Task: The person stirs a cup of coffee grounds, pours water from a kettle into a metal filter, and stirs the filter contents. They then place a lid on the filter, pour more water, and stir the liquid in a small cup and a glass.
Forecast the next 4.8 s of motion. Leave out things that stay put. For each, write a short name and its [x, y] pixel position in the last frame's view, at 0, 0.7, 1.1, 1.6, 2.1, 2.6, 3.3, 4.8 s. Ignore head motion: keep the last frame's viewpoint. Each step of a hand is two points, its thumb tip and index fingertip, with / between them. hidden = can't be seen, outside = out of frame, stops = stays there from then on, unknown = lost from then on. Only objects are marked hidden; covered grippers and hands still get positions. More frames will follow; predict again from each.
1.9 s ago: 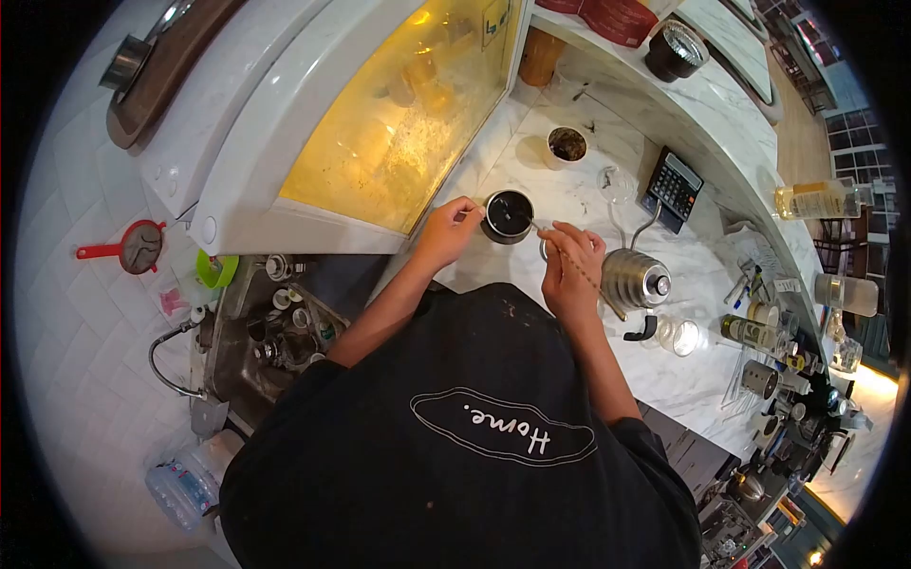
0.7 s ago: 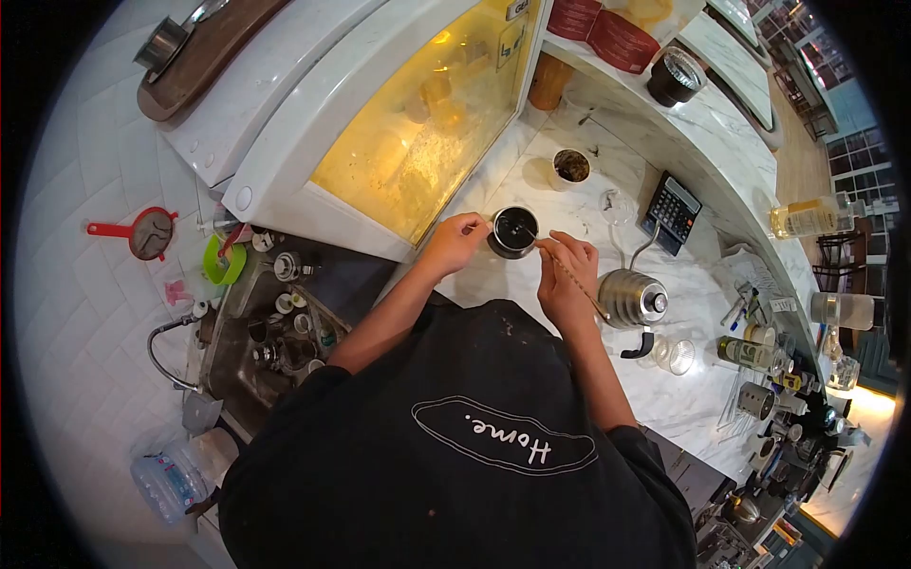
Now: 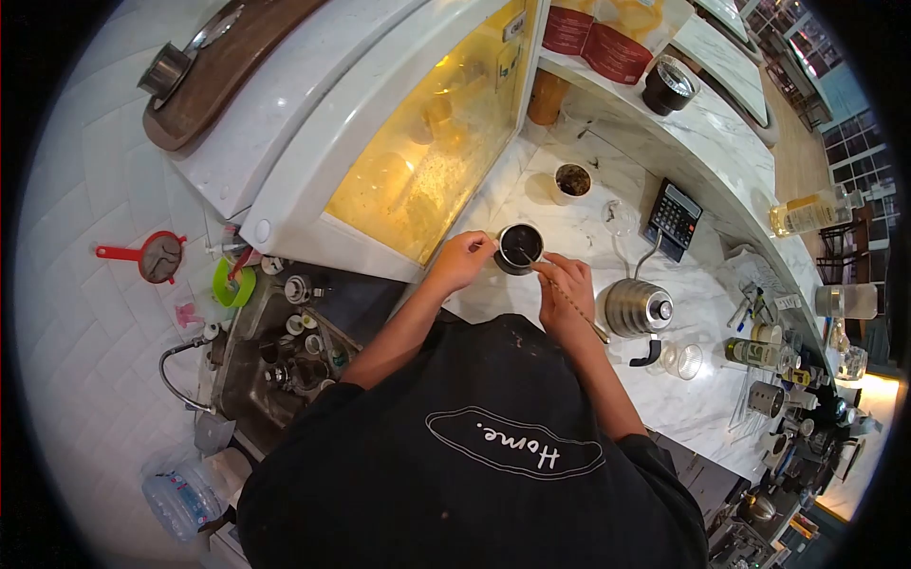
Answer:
long twisted metal bar spoon: [558, 287] [571, 281] [565, 280] [576, 282] [574, 281] [567, 287] [579, 272] [577, 288]
right hand: [540, 275]/[539, 266] [554, 272]/[551, 262] [553, 271]/[546, 261] [560, 273]/[555, 264] [557, 271]/[549, 264] [550, 275]/[545, 265] [561, 265]/[556, 256] [560, 274]/[554, 266]

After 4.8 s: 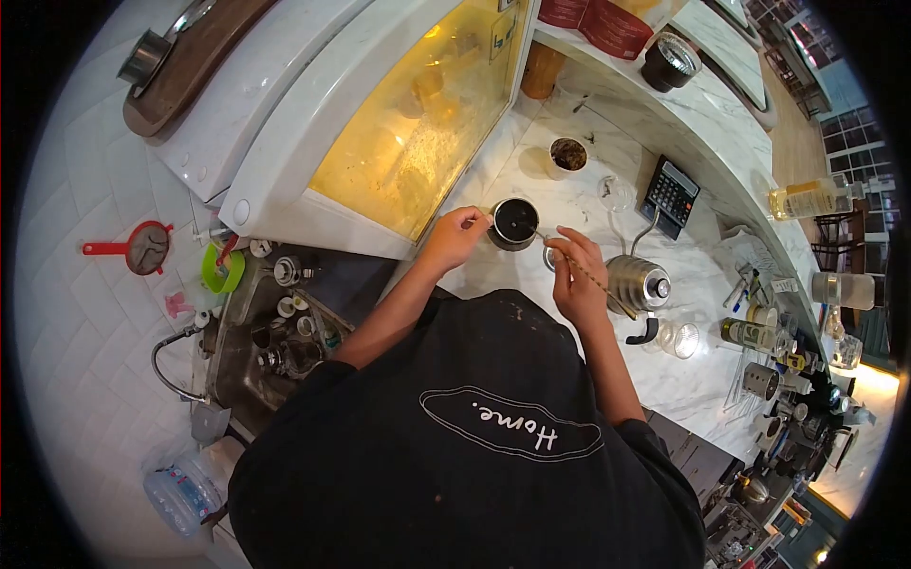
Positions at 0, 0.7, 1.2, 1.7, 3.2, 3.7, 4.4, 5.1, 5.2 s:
long twisted metal bar spoon: [575, 265] [576, 251] [577, 250] [574, 254] [573, 250] [593, 249] [684, 244] [697, 243] [699, 242]
white paper cup of coffee grounds: [568, 156] [568, 156] [568, 156] [568, 156] [568, 156] [568, 156] [568, 156] [574, 153] [588, 149]
left hand: [490, 219]/[484, 227] [488, 219]/[485, 228] [488, 220]/[486, 227] [489, 220]/[485, 225] [493, 233]/[488, 238] [491, 230]/[487, 231] [528, 188]/[505, 148] [573, 178]/[581, 137] [588, 174]/[596, 128]
right hand: [557, 250]/[551, 242] [557, 241]/[555, 234] [559, 241]/[554, 236] [555, 244]/[548, 239] [552, 240]/[544, 233] [580, 239]/[573, 234] [699, 249]/[685, 239] [713, 252]/[701, 243] [712, 249]/[700, 239]

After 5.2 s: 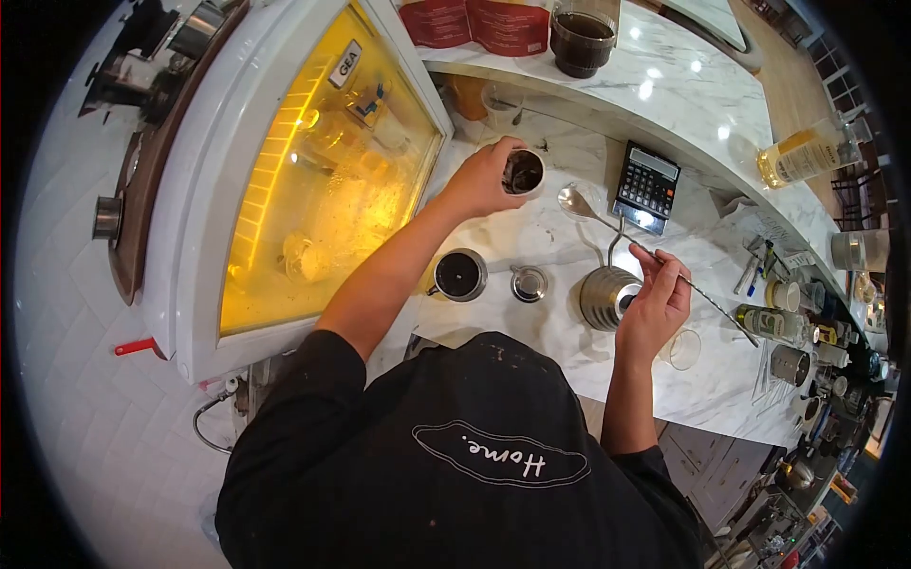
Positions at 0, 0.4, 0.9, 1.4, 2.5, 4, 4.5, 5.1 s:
long twisted metal bar spoon: [655, 257] [610, 343] [502, 432] [560, 495] [613, 535] [694, 486] [672, 466] [640, 487]
white paper cup of coffee grounds: [520, 172] [487, 247] [425, 347] [459, 420] [518, 458] [563, 433] [551, 419] [535, 423]
left hand: [523, 201]/[522, 145] [497, 291]/[481, 206] [437, 372]/[393, 322] [475, 439]/[423, 422] [544, 477]/[496, 485] [569, 460]/[571, 480] [574, 445]/[545, 461] [555, 443]/[499, 478]
right hand: [673, 264]/[657, 254] [618, 338]/[600, 321] [488, 420]/[481, 401] [529, 477]/[519, 470] [575, 523]/[569, 530] [652, 489]/[638, 490] [642, 465]/[621, 465] [617, 486]/[597, 478]

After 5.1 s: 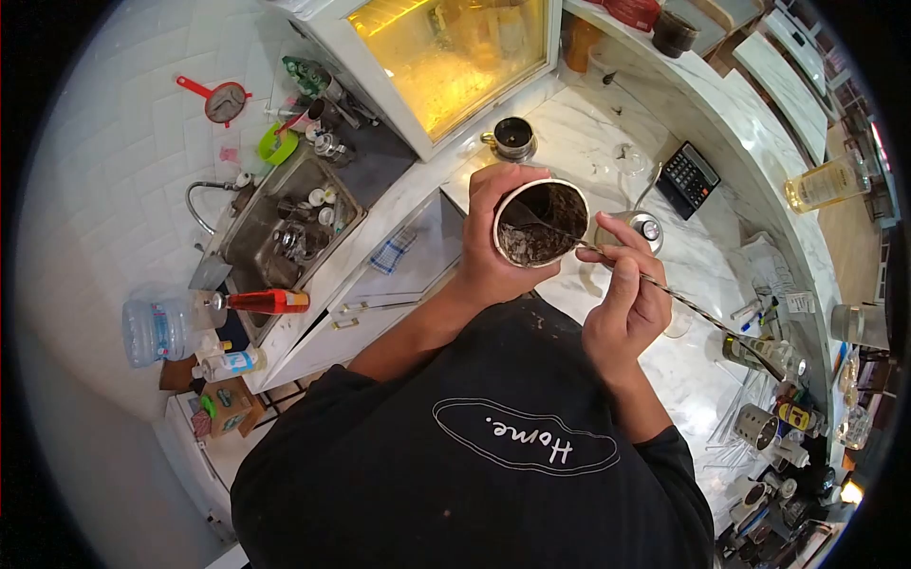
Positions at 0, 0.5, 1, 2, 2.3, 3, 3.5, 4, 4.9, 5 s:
long twisted metal bar spoon: [643, 277] [584, 235] [600, 171] [554, 146] [545, 144] [539, 141] [549, 142] stops
white paper cup of coffee grounds: [539, 223] [490, 220] [428, 182] [451, 133] [459, 130] stops
left hand: [553, 244]/[512, 167] [509, 246]/[463, 170] [449, 201]/[411, 158] [469, 156]/[455, 114] [481, 142]/[478, 129] [485, 135]/[486, 124] [487, 128]/[487, 120] stops
right hand: [620, 255]/[598, 246] [597, 230]/[573, 228] [627, 171]/[605, 166] [533, 136]/[532, 133] [527, 134]/[526, 130] [523, 129]/[518, 126] [533, 130]/[528, 123] [529, 132]/[524, 125] [524, 130]/[522, 123] [532, 131]/[530, 124]

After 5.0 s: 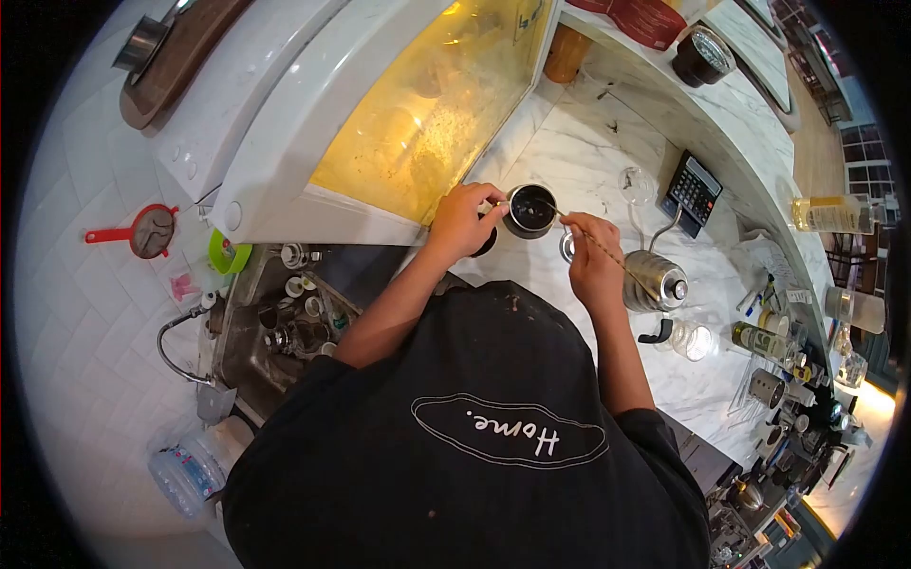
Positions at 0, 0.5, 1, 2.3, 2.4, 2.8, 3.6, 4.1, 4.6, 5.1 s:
long twisted metal bar spoon: [595, 243] [599, 246] [594, 245] [596, 244] [601, 249] [617, 256] [643, 266] [675, 339] [684, 409] [721, 414]
white paper cup of coffee grounds: [480, 236] [480, 236] [480, 236] [480, 236] [480, 236] [480, 236] [480, 253] [544, 309] [614, 380] [657, 407]
left hand: [504, 210]/[499, 201] [506, 209]/[498, 202] [507, 208]/[500, 203] [506, 209]/[497, 203] [506, 208]/[497, 202] [502, 224]/[494, 184] [488, 271]/[479, 214] [555, 323]/[534, 249] [601, 360]/[601, 343] [628, 377]/[670, 370]
right hand: [571, 229]/[568, 220] [579, 233]/[570, 227] [565, 230]/[558, 223] [573, 227]/[566, 220] [574, 234]/[570, 225] [595, 242]/[591, 233] [644, 257]/[619, 246] [695, 342]/[672, 327] [670, 393]/[664, 391] [704, 402]/[697, 396]

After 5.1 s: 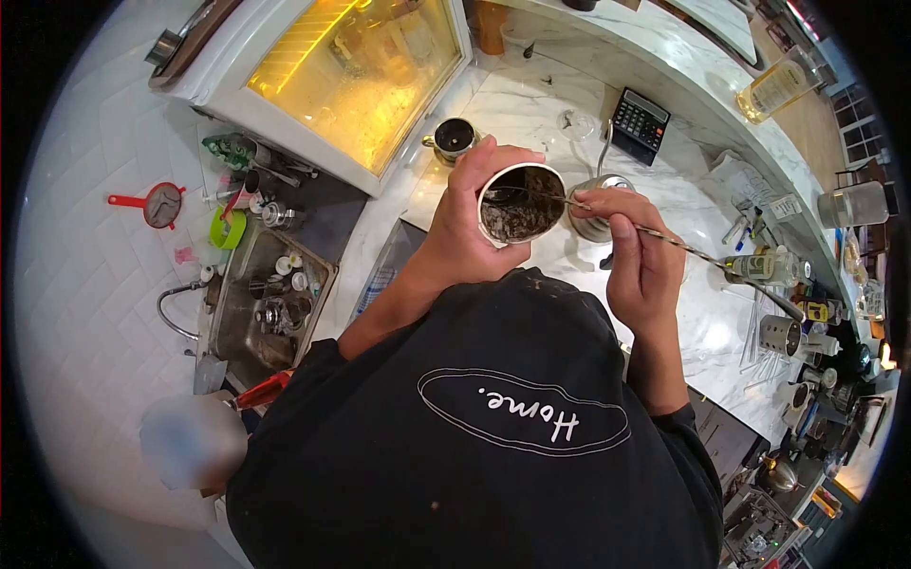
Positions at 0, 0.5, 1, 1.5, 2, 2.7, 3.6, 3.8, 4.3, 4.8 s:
long twisted metal bar spoon: [645, 230] [659, 201] [657, 195] [638, 206] [613, 189] [589, 152] [503, 129] [502, 129] [496, 140] [485, 141]
white paper cup of coffee grounds: [521, 205] [537, 193] [542, 192] [528, 186] [502, 183] [469, 202] [465, 191] stops
left hand: [524, 226]/[489, 131] [528, 219]/[524, 113] [533, 216]/[534, 114] [527, 213]/[510, 111] [515, 212]/[476, 120] [485, 221]/[455, 171] [445, 197]/[419, 154] [437, 159]/[423, 136] [431, 139]/[433, 142] [433, 138]/[435, 142]
right hand: [609, 213]/[591, 204] [618, 188]/[601, 184] [616, 182]/[601, 191] [604, 187]/[587, 187] [598, 175]/[574, 176] [604, 145]/[581, 145] [478, 123]/[473, 133] [478, 123]/[475, 131] [475, 133]/[472, 136] [463, 136]/[460, 134]

